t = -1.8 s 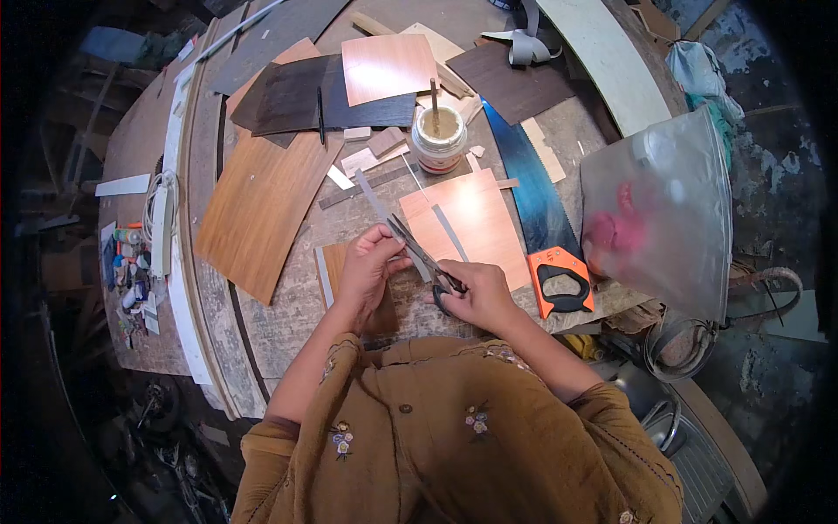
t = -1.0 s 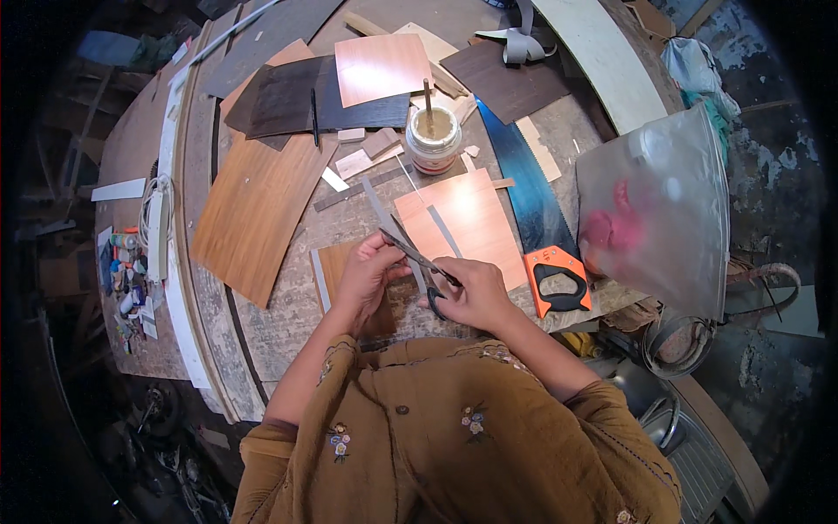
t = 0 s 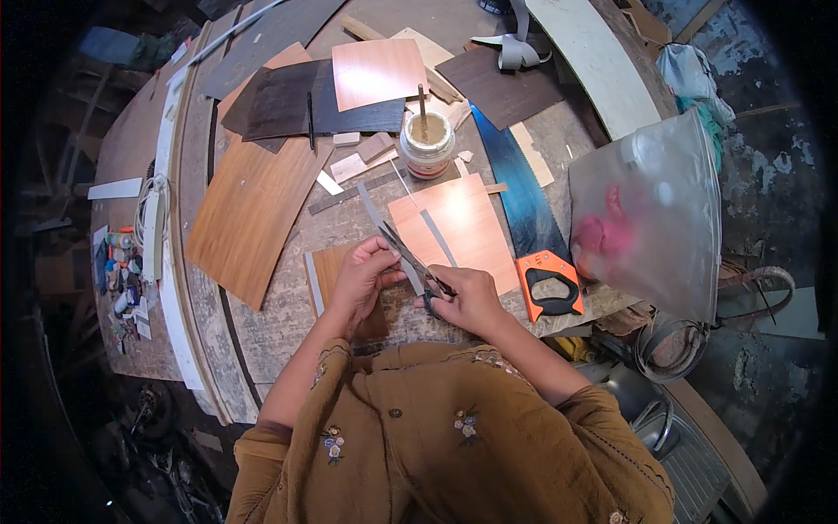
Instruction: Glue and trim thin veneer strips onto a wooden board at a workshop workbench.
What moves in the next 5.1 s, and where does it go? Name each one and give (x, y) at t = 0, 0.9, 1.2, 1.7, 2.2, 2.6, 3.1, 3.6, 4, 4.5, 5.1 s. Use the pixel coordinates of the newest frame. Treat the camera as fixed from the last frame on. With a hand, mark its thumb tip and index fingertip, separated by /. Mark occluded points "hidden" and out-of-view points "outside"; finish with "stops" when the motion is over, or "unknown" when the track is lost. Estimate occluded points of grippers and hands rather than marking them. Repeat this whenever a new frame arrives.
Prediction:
black-handled scissors: (415, 265) (416, 267) (422, 264) (481, 224) (477, 230) stops
thin grey veneer strip with pale back: (389, 240) (388, 243) (379, 238) (381, 237) (389, 245) (386, 276) (362, 292) (357, 262) stops
wooden glue applicator stick: (423, 113) (423, 113) (423, 113) (423, 113) (423, 113) (423, 113) (423, 113) (434, 118) (448, 124) (475, 113) (490, 117)
right hand: (433, 299)/(425, 271) (432, 299)/(427, 273) (431, 295)/(433, 272) (488, 252)/(505, 235) (443, 128)/(457, 101) (435, 109)/(438, 85) (424, 104)/(427, 77) (425, 107)/(428, 105) (448, 108)/(448, 109) (497, 89)/(491, 95) (498, 90)/(500, 96)

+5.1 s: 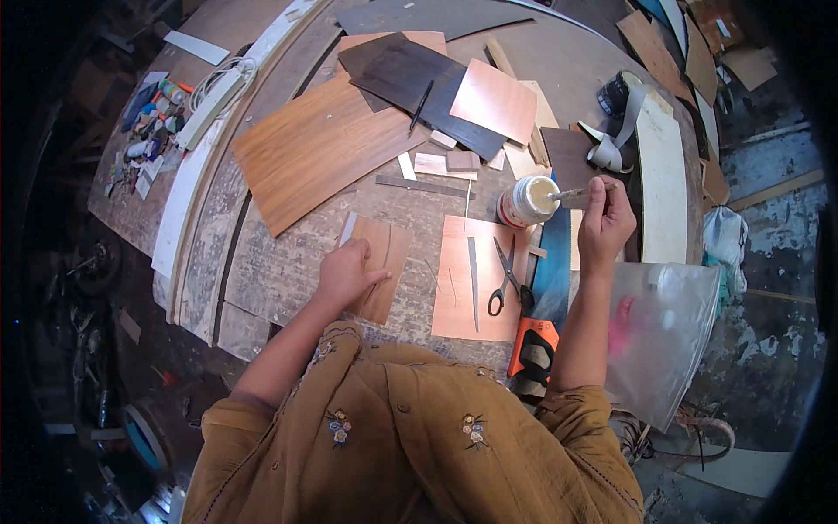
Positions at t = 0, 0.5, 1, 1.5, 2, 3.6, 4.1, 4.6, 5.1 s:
thin grey veneer strip with pale back: (388, 249) (372, 267) (371, 268) (377, 247) (370, 255) (373, 261) (379, 263) stops
wooden glue applicator stick: (571, 194) (569, 187) (565, 193) (613, 210) (518, 245) (484, 231) stops
left hand: (380, 270)/(366, 255) (378, 264)/(368, 263) (384, 251)/(371, 236) (376, 251)/(371, 244) (363, 260)/(359, 257) (382, 224)/(401, 233) (392, 228)/(408, 233) stops
right hand: (597, 180)/(594, 184) (593, 185)/(589, 188) (592, 184)/(589, 186) (669, 229)/(656, 225) (585, 241)/(570, 240) (544, 261)/(529, 249) stops

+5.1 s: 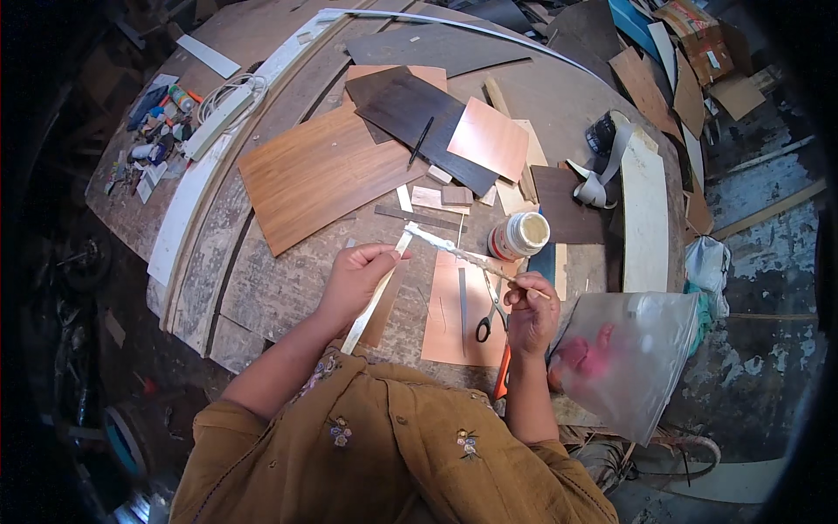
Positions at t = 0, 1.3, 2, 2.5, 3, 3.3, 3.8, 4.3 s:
thin grey veneer strip with pale back: (376, 293) (398, 273) (401, 277) (400, 287) (401, 255) (403, 253) (394, 244) (389, 239)
wooden glue applicator stick: (477, 261) (469, 266) (467, 272) (462, 281) stops
left hand: (395, 256)/(409, 258) (394, 257)/(404, 246) (386, 242)/(400, 250) (384, 245)/(396, 248) (365, 231)/(375, 228) (362, 229)/(374, 226) (353, 222)/(366, 218) (349, 215)/(362, 212)
right hand: (533, 293)/(522, 282) (528, 295)/(513, 285) (526, 295)/(514, 284) (528, 298)/(513, 291) (502, 310)/(491, 296) (497, 309)/(485, 296) (510, 315)/(499, 301) (502, 318)/(494, 304)

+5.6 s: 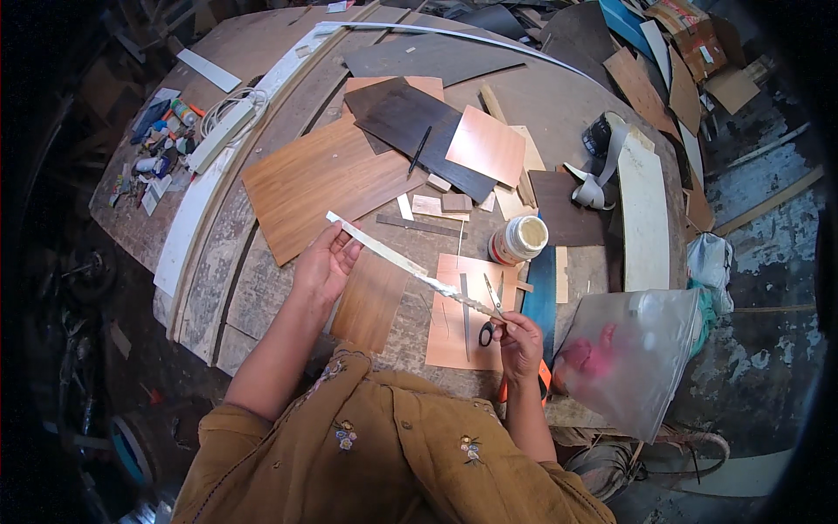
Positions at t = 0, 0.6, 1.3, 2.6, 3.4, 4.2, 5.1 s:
thin grey veneer strip with pale back: (377, 246) (398, 259) (400, 254) (354, 220) (354, 221) (339, 214) (354, 227)
wooden glue applicator stick: (462, 299) (441, 225) (453, 269) (438, 274) (443, 286) (463, 285) (440, 316)
left hand: (336, 224)/(346, 223) (361, 227)/(373, 230) (374, 232)/(391, 232) (347, 221)/(365, 213) (340, 218)/(358, 209) (320, 209)/(338, 200) (344, 216)/(367, 217)
right hand: (511, 324)/(504, 313) (473, 280)/(467, 264) (442, 288)/(450, 272) (487, 313)/(470, 295) (486, 314)/(469, 300) (514, 318)/(496, 306) (505, 324)/(485, 321)

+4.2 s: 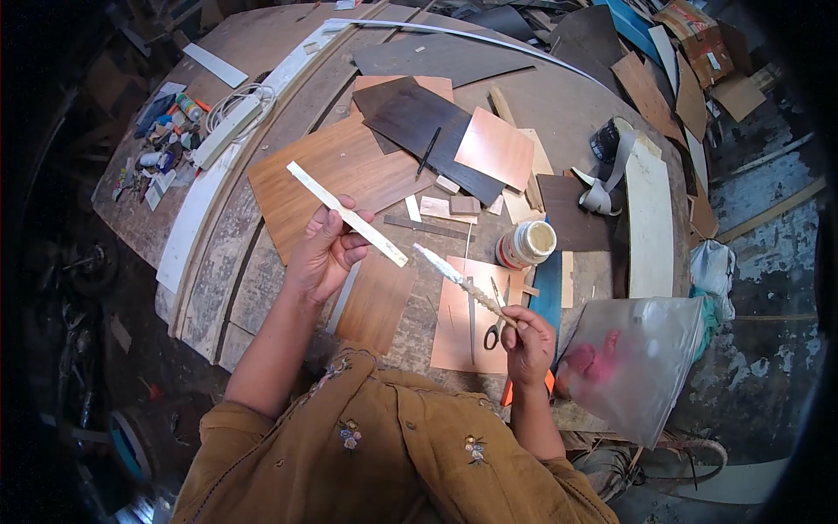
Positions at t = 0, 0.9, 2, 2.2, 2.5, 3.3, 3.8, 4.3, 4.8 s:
thin grey veneer strip with pale back: (348, 215) (364, 229) (376, 231) (377, 233) (371, 228) (392, 252) (395, 270) (380, 236) (371, 229)
wooden glue applicator stick: (471, 288) (448, 319) (439, 327) (449, 299) (451, 312) (464, 264) (494, 235) (455, 278) (453, 283)
left hand: (330, 210)/(348, 201) (354, 217)/(377, 219) (364, 222)/(387, 224) (366, 226)/(390, 227) (360, 221)/(384, 222) (380, 249)/(413, 252) (385, 268)/(418, 273) (375, 241)/(395, 224) (369, 238)/(387, 218)
right hand: (522, 322)/(504, 310) (512, 328)/(493, 325) (487, 338)/(479, 323) (496, 325)/(489, 311) (499, 329)/(490, 315) (507, 299)/(503, 284) (528, 282)/(526, 266) (495, 313)/(490, 296) (493, 314)/(487, 299)

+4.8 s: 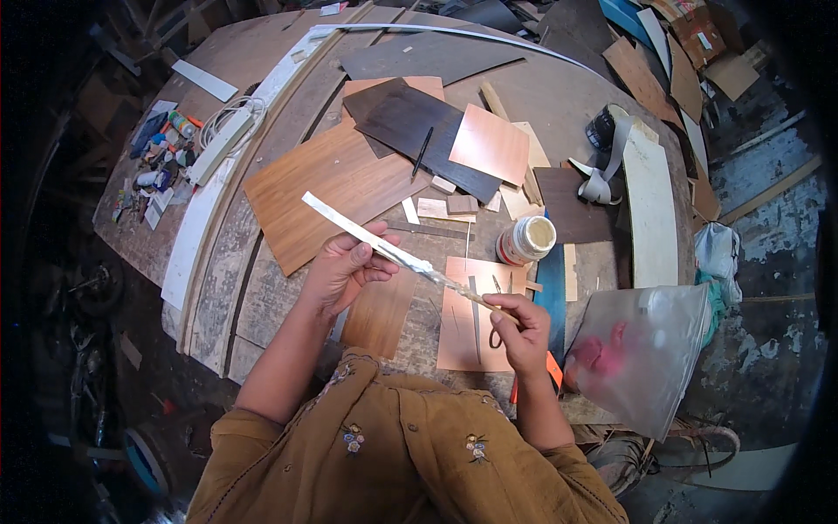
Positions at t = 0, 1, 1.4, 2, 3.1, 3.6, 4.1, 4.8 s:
thin grey veneer strip with pale back: (367, 237) (355, 241) (348, 247) (374, 280) (395, 315) stops
wooden glue applicator stick: (453, 286) (556, 237) (545, 230) (552, 244) stops
left hand: (365, 247)/(383, 225) (345, 244)/(366, 226) (350, 252)/(358, 243) (377, 289)/(373, 279) (390, 320)/(390, 307) (384, 328)/(390, 317) (385, 331)/(392, 319) (387, 352)/(387, 325)
right hand: (495, 315)/(488, 299) (579, 241)/(577, 236) (569, 228)/(568, 225) (450, 241)/(452, 237) (413, 270)/(417, 273) stops

